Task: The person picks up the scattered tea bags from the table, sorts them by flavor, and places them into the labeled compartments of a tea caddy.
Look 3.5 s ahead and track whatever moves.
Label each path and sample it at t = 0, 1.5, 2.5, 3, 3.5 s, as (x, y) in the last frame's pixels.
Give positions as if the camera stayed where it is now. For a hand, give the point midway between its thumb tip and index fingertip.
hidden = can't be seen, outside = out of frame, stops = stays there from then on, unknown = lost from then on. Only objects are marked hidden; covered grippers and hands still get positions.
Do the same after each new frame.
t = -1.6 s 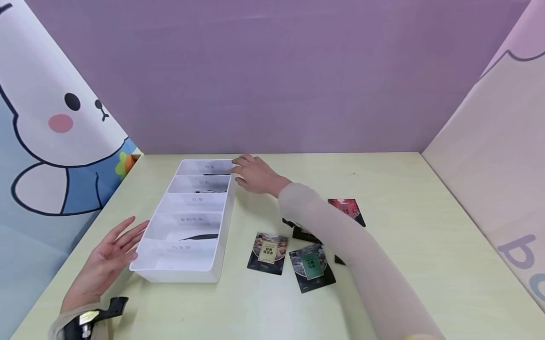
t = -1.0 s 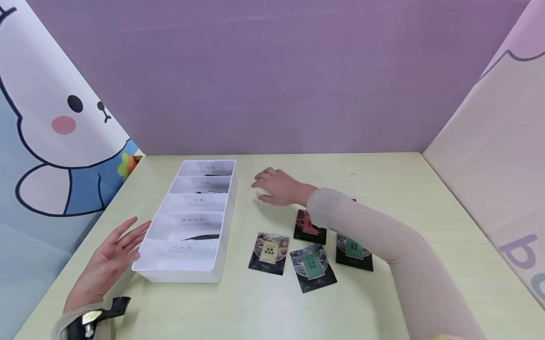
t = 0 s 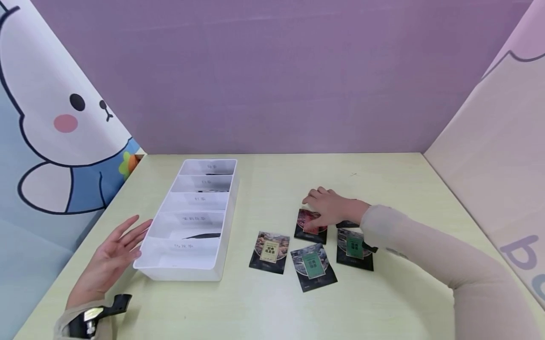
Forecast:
red and black tea bag: (312, 227) (303, 195) (280, 172) (268, 163) (252, 166)
right hand: (301, 215) (306, 181) (289, 162) (278, 154) (260, 155)

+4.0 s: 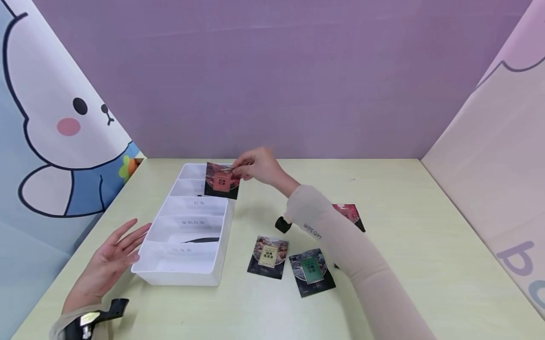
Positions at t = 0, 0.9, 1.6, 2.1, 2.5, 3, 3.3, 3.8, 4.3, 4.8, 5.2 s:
red and black tea bag: (222, 181) (206, 208) (205, 214) (210, 214) stops
right hand: (231, 170) (213, 201) (218, 215) (221, 217) (224, 216) (255, 218) (279, 217) (323, 208) (340, 213) stops

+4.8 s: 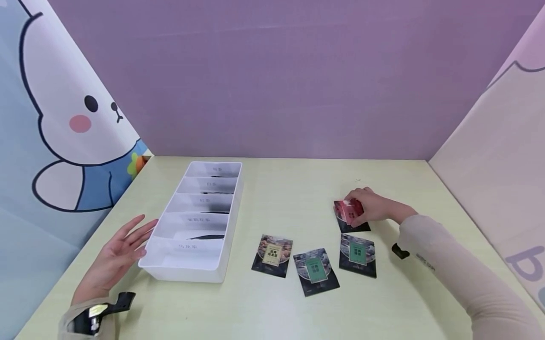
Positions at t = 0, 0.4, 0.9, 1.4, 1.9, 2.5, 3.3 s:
red and black tea bag: (351, 215) (350, 214) (347, 214) (337, 207) (325, 198) (307, 188) (275, 176)
right hand: (347, 213) (346, 210) (348, 205) (342, 196) (334, 187) (316, 175) (284, 163)

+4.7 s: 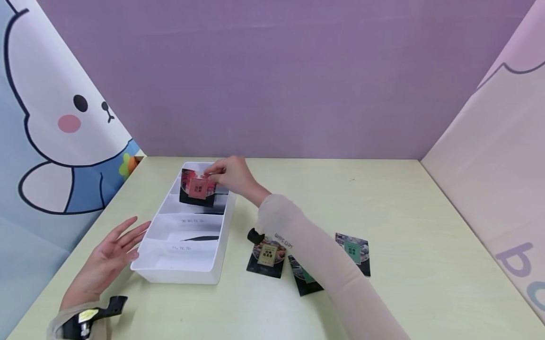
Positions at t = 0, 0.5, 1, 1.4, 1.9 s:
red and black tea bag: (198, 188) (191, 205) (184, 211) stops
right hand: (204, 176) (194, 195) (188, 212) (191, 216) (194, 218)

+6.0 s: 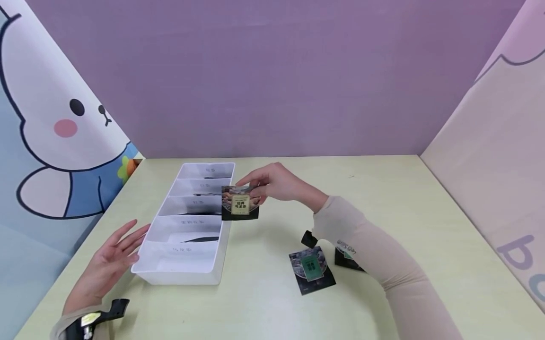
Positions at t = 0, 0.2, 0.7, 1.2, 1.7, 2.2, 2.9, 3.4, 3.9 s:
yellow and black tea bag: (240, 203) (229, 211) (205, 228) (196, 236) (191, 258) (185, 267) (186, 265) (191, 266) (191, 266)
right hand: (242, 191) (231, 197) (211, 214) (203, 225) (195, 250) (197, 265) (200, 270) (230, 268) (257, 254)

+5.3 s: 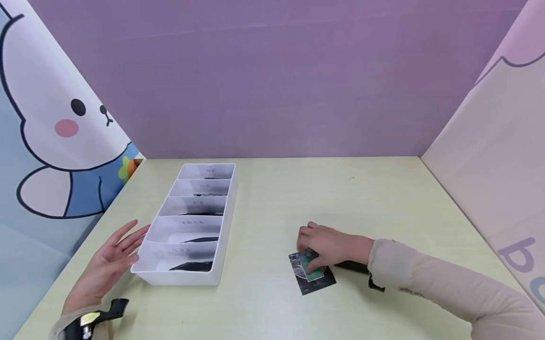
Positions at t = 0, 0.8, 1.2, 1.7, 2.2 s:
green and black tea bag: (312, 270) (311, 262) (306, 240) (294, 220) (274, 195)
right hand: (303, 264) (303, 251) (301, 225) (294, 204) (277, 180)

